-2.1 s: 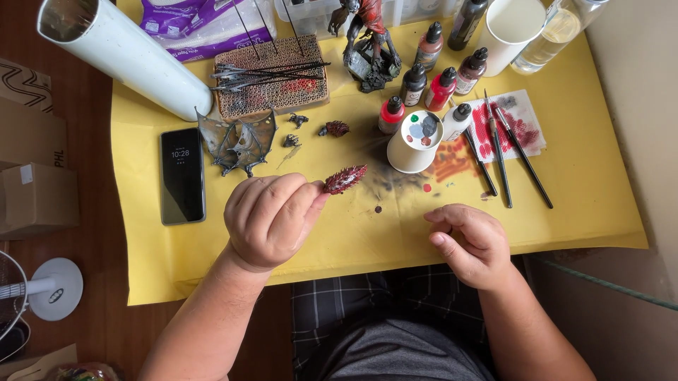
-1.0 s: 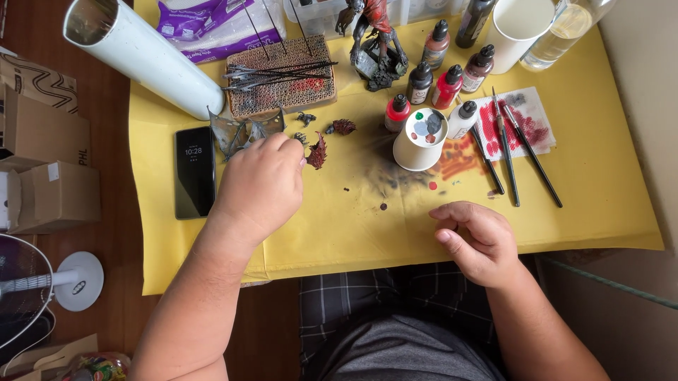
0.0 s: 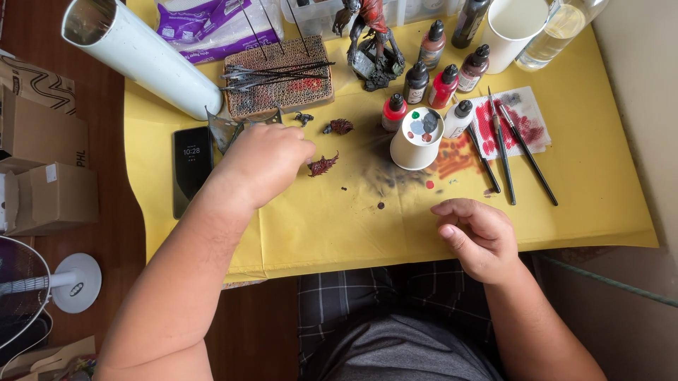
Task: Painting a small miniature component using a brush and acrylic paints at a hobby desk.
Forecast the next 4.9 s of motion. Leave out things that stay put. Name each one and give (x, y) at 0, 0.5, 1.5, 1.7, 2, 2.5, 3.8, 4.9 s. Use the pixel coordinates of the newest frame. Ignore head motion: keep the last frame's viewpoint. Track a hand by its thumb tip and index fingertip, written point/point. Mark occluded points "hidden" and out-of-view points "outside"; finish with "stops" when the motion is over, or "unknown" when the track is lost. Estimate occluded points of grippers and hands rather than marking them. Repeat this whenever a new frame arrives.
paint-stained white paper cup: (417, 139) (417, 139) (417, 139) (417, 139) (417, 139) (417, 139) (407, 192) (399, 159)
left hand: (305, 154)/(302, 162) (304, 141)/(300, 150) (317, 97)/(316, 98) (321, 97)/(322, 97) (340, 116)/(349, 113) (418, 161)/(433, 85) (406, 190)/(419, 149) (383, 182)/(393, 121)
right hand: (440, 222)/(436, 212) (442, 223)/(435, 212) (440, 220)/(434, 220) (434, 223)/(432, 231) (418, 227)/(422, 234) (430, 224)/(428, 225) (383, 213)/(490, 168) (378, 177)/(431, 126)

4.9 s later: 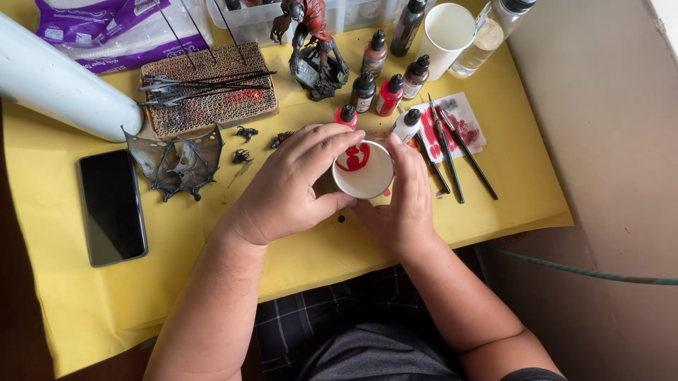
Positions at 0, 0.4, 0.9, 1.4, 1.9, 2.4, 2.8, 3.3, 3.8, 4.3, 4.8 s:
red spiky miniature part: (287, 174) (287, 174) (287, 174) (287, 174) (287, 174) (287, 174) (287, 174) (293, 175) (278, 142) (254, 114) (252, 113)
paint-stained white paper cup: (362, 169) (363, 169) (367, 162) (367, 158) (376, 148) stops
left hand: (353, 196)/(362, 135) (362, 198)/(364, 135) (360, 190)/(361, 126) (332, 183)/(336, 128) (223, 104)/(232, 100) (266, 128)/(265, 132) (271, 151)/(269, 168) (283, 155)/(278, 166) (261, 119)/(249, 139) (225, 95)/(217, 121) (223, 94)/(215, 123)
right hand: (344, 190)/(397, 136) (344, 190)/(397, 140) (358, 184)/(400, 135) (354, 187)/(394, 135) (361, 175)/(405, 132) (360, 246)/(368, 245) (360, 242)/(367, 243) (361, 239)/(365, 244) (358, 242)/(367, 241) stops

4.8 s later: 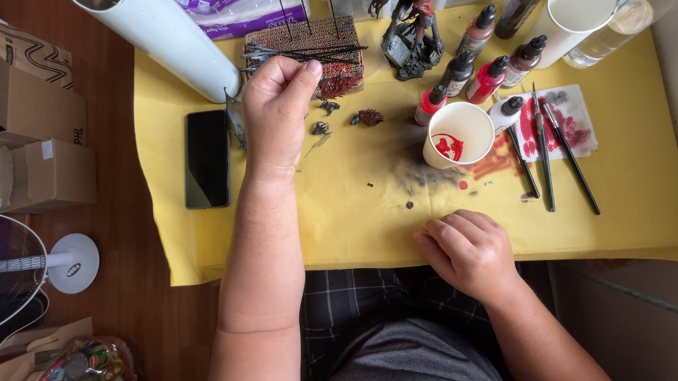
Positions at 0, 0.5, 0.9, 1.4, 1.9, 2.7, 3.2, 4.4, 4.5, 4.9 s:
red spiky miniature part: (338, 86) (331, 85) (333, 101) (340, 113) (342, 116) (347, 117) (350, 120) (353, 171) (354, 174) (352, 165)
left hand: (315, 65)/(303, 92) (316, 65)/(315, 81) (326, 76)/(329, 73) (337, 83)/(346, 81) (340, 86)/(349, 86) (343, 88)/(354, 85) (351, 95)/(357, 91) (354, 160)/(359, 162) (358, 163)/(362, 163) (346, 127)/(347, 122)

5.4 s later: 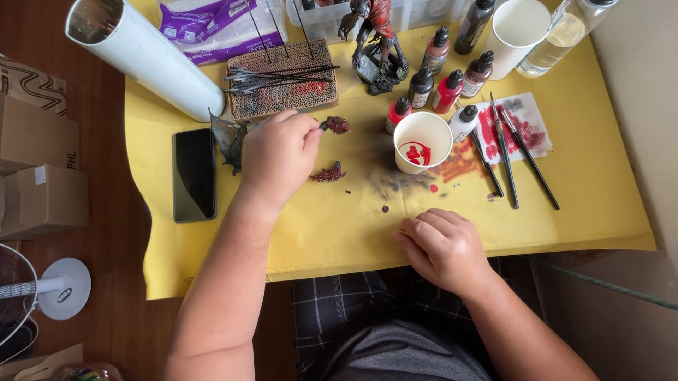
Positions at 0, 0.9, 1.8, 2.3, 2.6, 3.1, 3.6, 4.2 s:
red spiky miniature part: (336, 125) (318, 136) (324, 144) (327, 145) (329, 149) (329, 141) (341, 152) (329, 152)
left hand: (316, 133)/(314, 130) (299, 144)/(293, 148) (304, 146)/(306, 160) (307, 148)/(308, 161) (310, 151)/(309, 164) (309, 146)/(311, 154) (321, 149)/(319, 159) (310, 120)/(303, 128)

